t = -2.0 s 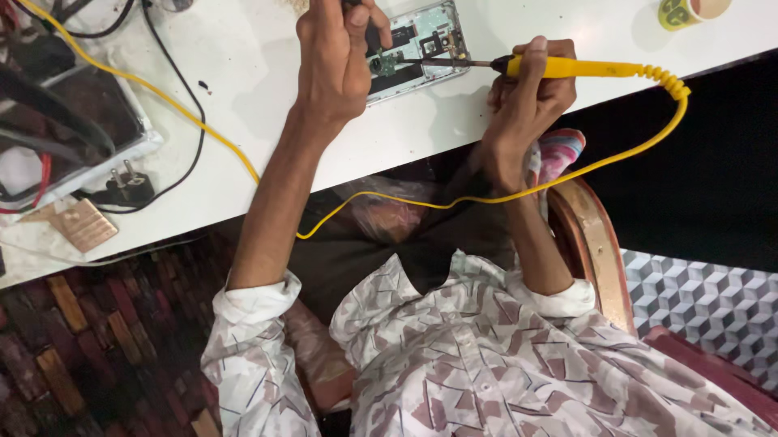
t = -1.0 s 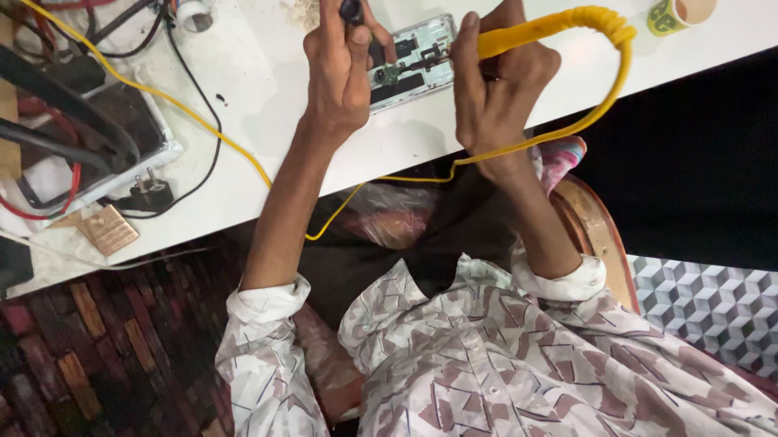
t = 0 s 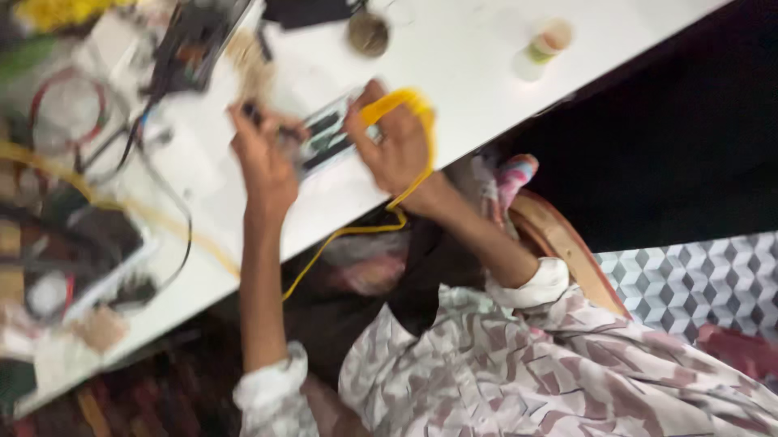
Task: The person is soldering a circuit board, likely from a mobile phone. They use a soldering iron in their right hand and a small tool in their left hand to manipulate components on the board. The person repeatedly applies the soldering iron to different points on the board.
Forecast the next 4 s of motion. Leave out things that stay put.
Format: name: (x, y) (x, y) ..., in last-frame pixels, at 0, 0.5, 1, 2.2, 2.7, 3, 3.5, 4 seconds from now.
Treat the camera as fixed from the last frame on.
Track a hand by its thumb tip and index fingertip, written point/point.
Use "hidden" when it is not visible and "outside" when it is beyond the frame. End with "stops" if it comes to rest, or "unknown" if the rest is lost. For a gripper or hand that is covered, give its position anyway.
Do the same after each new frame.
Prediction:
yellow soldering iron: (377, 109) (419, 99) (436, 89) (439, 96) (433, 96) (404, 82) (350, 86) (352, 87)
black and green screwdriver: (261, 119) (283, 120) (261, 120) (276, 124) (277, 120) (280, 117) (278, 113) (276, 111)
left hand: (270, 112)/(272, 105) (292, 118)/(285, 101) (269, 125)/(267, 111) (279, 127)/(275, 114) (279, 121)/(277, 110) (285, 125)/(277, 100) (286, 119)/(261, 88) (282, 116)/(263, 88)
right hand: (356, 131)/(345, 107) (384, 83)/(394, 89) (419, 76)/(409, 93) (425, 79)/(419, 98) (412, 82)/(409, 98) (377, 74)/(379, 89) (351, 104)/(328, 91) (344, 115)/(317, 83)

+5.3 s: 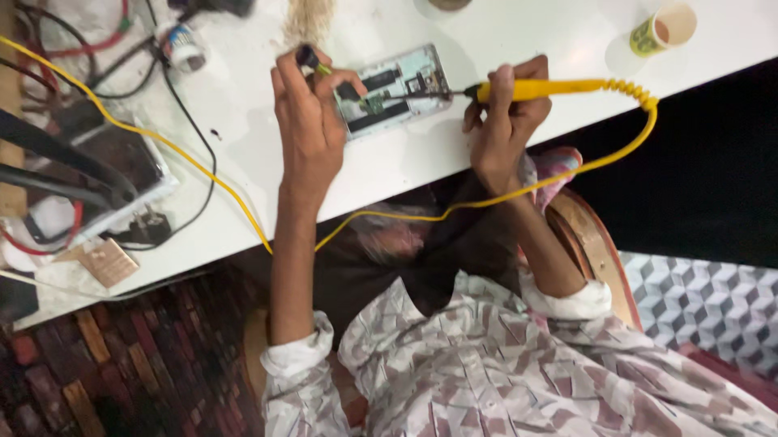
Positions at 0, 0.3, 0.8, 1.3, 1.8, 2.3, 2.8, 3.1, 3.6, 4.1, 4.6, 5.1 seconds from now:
yellow soldering iron: (520, 90) (524, 84) (526, 84) (515, 77) (514, 83) (513, 81) (502, 90) (467, 38) (441, 49) (585, 45) (560, 23) (562, 18)
black and green screwdriver: (321, 68) (315, 64) (320, 68) (322, 62) (318, 62) (322, 62) (325, 67) (326, 56) (314, 76) (305, 75) (304, 126) (305, 125)
left hand: (323, 74)/(323, 44) (318, 76)/(317, 43) (318, 79)/(316, 49) (322, 72)/(309, 41) (316, 77)/(308, 41) (318, 78)/(316, 49) (324, 74)/(317, 45) (330, 77)/(316, 29) (288, 59)/(275, 28) (304, 74)/(300, 59) (302, 119)/(298, 117) (304, 122)/(300, 117)
right hand: (508, 66)/(500, 81) (518, 65)/(508, 77) (514, 63)/(504, 75) (499, 60)/(492, 72) (502, 59)/(493, 74) (499, 60)/(490, 72) (486, 62)/(486, 76) (443, 54)/(433, 29) (420, 73)/(405, 44) (574, 33)/(563, 29) (549, 6)/(547, 4) (544, 4)/(540, 7)

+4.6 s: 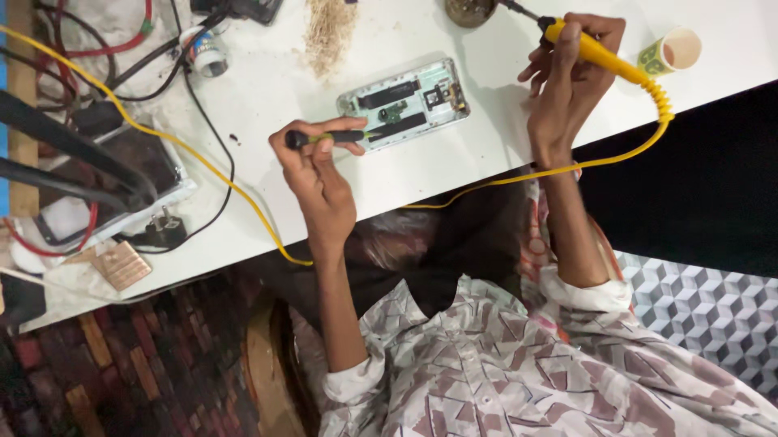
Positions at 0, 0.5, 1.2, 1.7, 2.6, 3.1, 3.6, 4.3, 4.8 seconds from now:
yellow soldering iron: (583, 45) (587, 40) (563, 94) (550, 112) (542, 108) (544, 110) (543, 128) (560, 132) (555, 131)
black and green screwdriver: (323, 137) (324, 136) (315, 129) (348, 115) (347, 113) (346, 112) (350, 121) (387, 98) (375, 112)
opened white phone chassis: (404, 104) (404, 104) (404, 104) (404, 104) (404, 104) (404, 104) (413, 104) (426, 106) (424, 109)
left hand: (322, 130)/(318, 127) (324, 133)/(319, 128) (316, 122)/(313, 116) (346, 116)/(345, 108) (346, 123)/(347, 104) (349, 115)/(350, 104) (354, 123)/(354, 120) (382, 106)/(383, 92) (371, 119)/(374, 103)
right hand: (575, 28)/(572, 24) (571, 27)/(564, 28) (559, 83)/(541, 77) (555, 94)/(531, 100) (540, 90)/(520, 101) (544, 92)/(525, 102) (545, 113)/(529, 116) (558, 119)/(542, 118) (561, 117)/(543, 115)

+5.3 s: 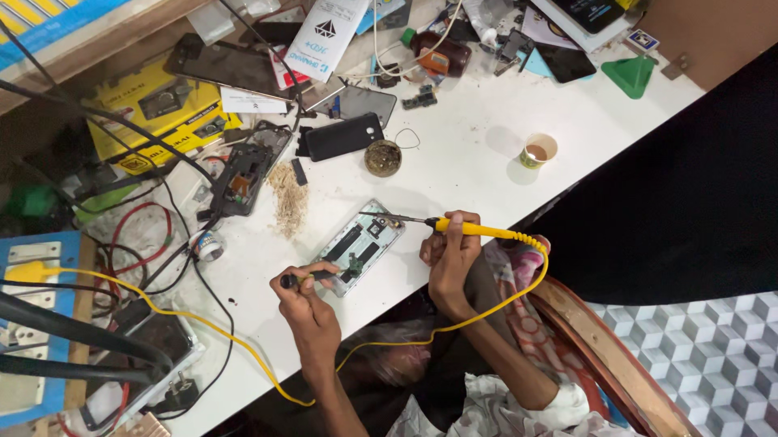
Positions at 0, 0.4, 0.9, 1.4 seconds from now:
yellow soldering iron: (462, 227) (465, 227) (451, 215) (463, 213)
black and green screwdriver: (306, 278) (293, 276) (287, 261) (298, 260)
left hand: (307, 277)/(306, 274) (291, 272)/(289, 273) (286, 260)/(284, 255) (297, 262)/(296, 254)
right hand: (460, 217)/(450, 220) (465, 218)/(452, 219) (452, 203)/(436, 210) (465, 201)/(448, 209)

